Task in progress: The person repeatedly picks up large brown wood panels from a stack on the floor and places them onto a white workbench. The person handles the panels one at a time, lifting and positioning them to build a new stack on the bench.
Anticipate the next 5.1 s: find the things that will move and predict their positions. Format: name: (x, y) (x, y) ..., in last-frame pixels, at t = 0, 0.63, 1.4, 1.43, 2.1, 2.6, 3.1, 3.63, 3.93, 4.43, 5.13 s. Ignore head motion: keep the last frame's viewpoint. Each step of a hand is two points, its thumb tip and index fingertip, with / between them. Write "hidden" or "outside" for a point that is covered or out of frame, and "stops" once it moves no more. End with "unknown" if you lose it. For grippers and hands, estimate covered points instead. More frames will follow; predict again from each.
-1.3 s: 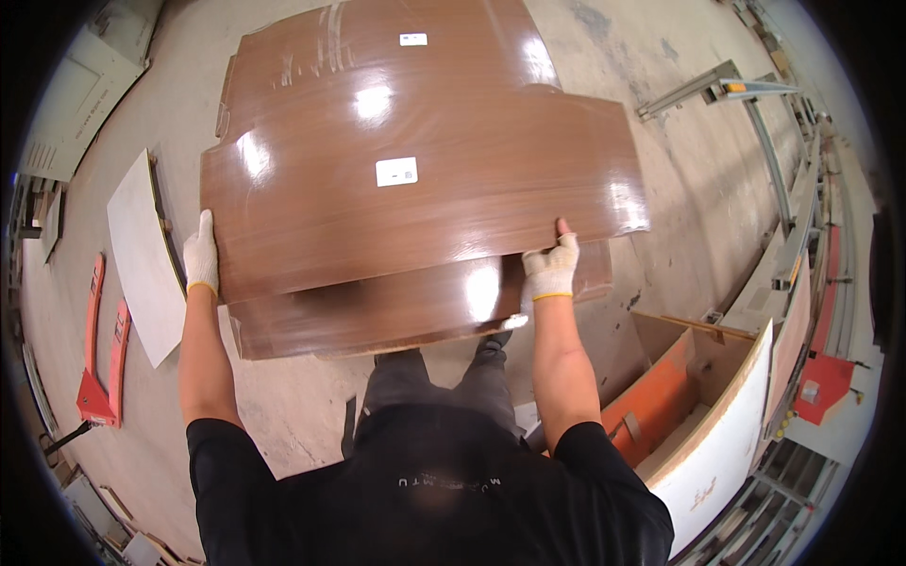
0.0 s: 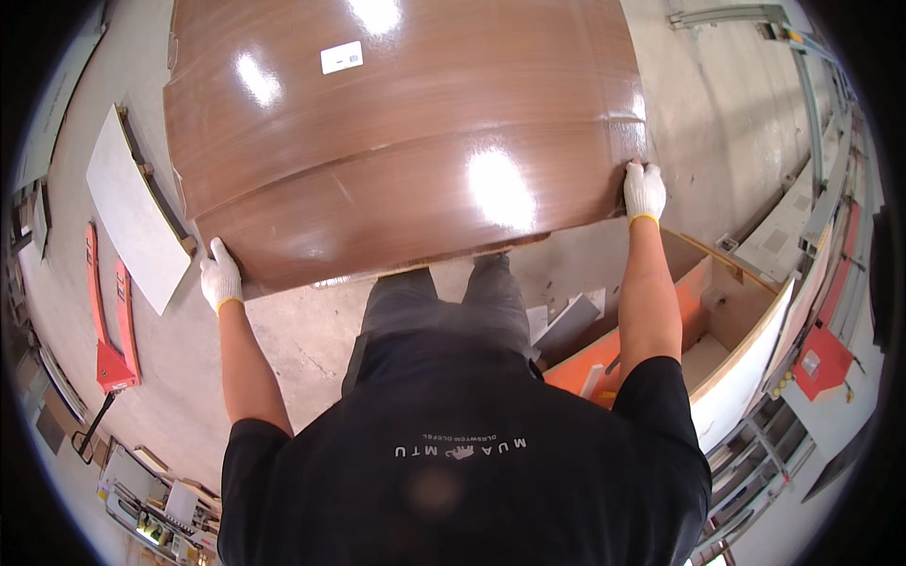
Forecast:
large glossy brown wood panel: (403, 78) (403, 78) (399, 71) (399, 70) (395, 70) (601, 105) stops
glossy brown wood panel: (425, 209) (426, 218) (623, 207) stops
smaller brown wood panel: hidden hidden hidden hidden hidden (758, 410) (736, 413) (723, 436) (691, 437) (663, 424) (665, 366)
left hand: (215, 239)/(209, 260) (204, 247)/(204, 262) (171, 175)/(179, 203) (170, 175)/(178, 202) (173, 171)/(178, 192) (334, 149)/(326, 119) (719, 311)/(727, 300) (705, 399)/(700, 390) (649, 448)/(639, 431) (673, 379)/(666, 377) (735, 309)/(727, 295)
right hand: (634, 162)/(643, 167) (638, 171)/(648, 171) (638, 96)/(636, 94) (639, 95)/(636, 92) (629, 91)/(640, 87) (669, 405)/(680, 413) (685, 433)/(682, 432) (652, 471)/(653, 463) (617, 469)/(622, 468) (557, 471)/(582, 470) (584, 328)/(585, 330)

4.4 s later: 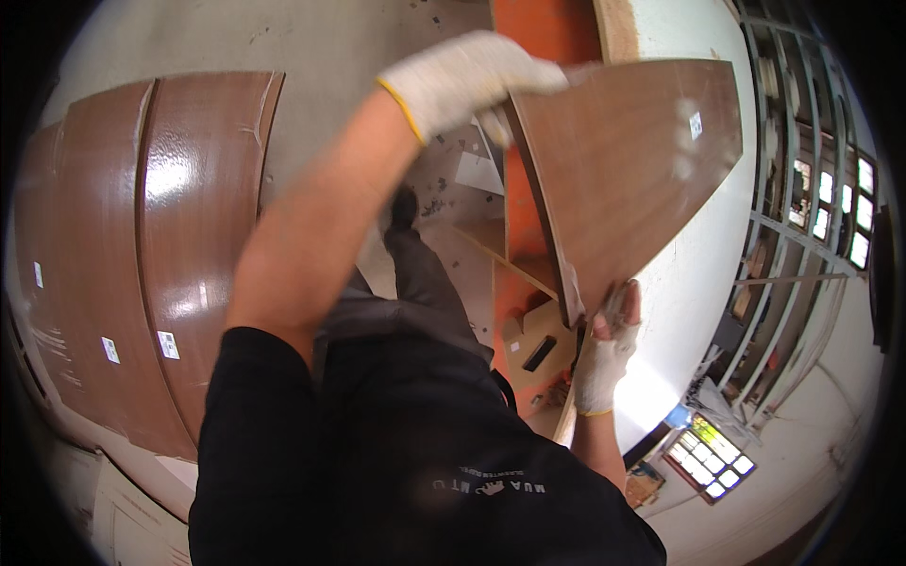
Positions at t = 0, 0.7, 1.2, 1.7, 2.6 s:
smaller brown wood panel: (630, 163) (580, 78) (622, 94) (626, 111) (627, 121)
black utility knife: hidden hidden (486, 333) (548, 232) (498, 259)
left hand: (558, 102)/(554, 108) outside (536, 22)/(527, 27) (553, 19)/(550, 21) (552, 21)/(543, 30)
right hand: (593, 326)/(625, 292) (502, 135)/(507, 133) (501, 348)/(487, 326) (568, 271)/(582, 283) (497, 269)/(509, 269)

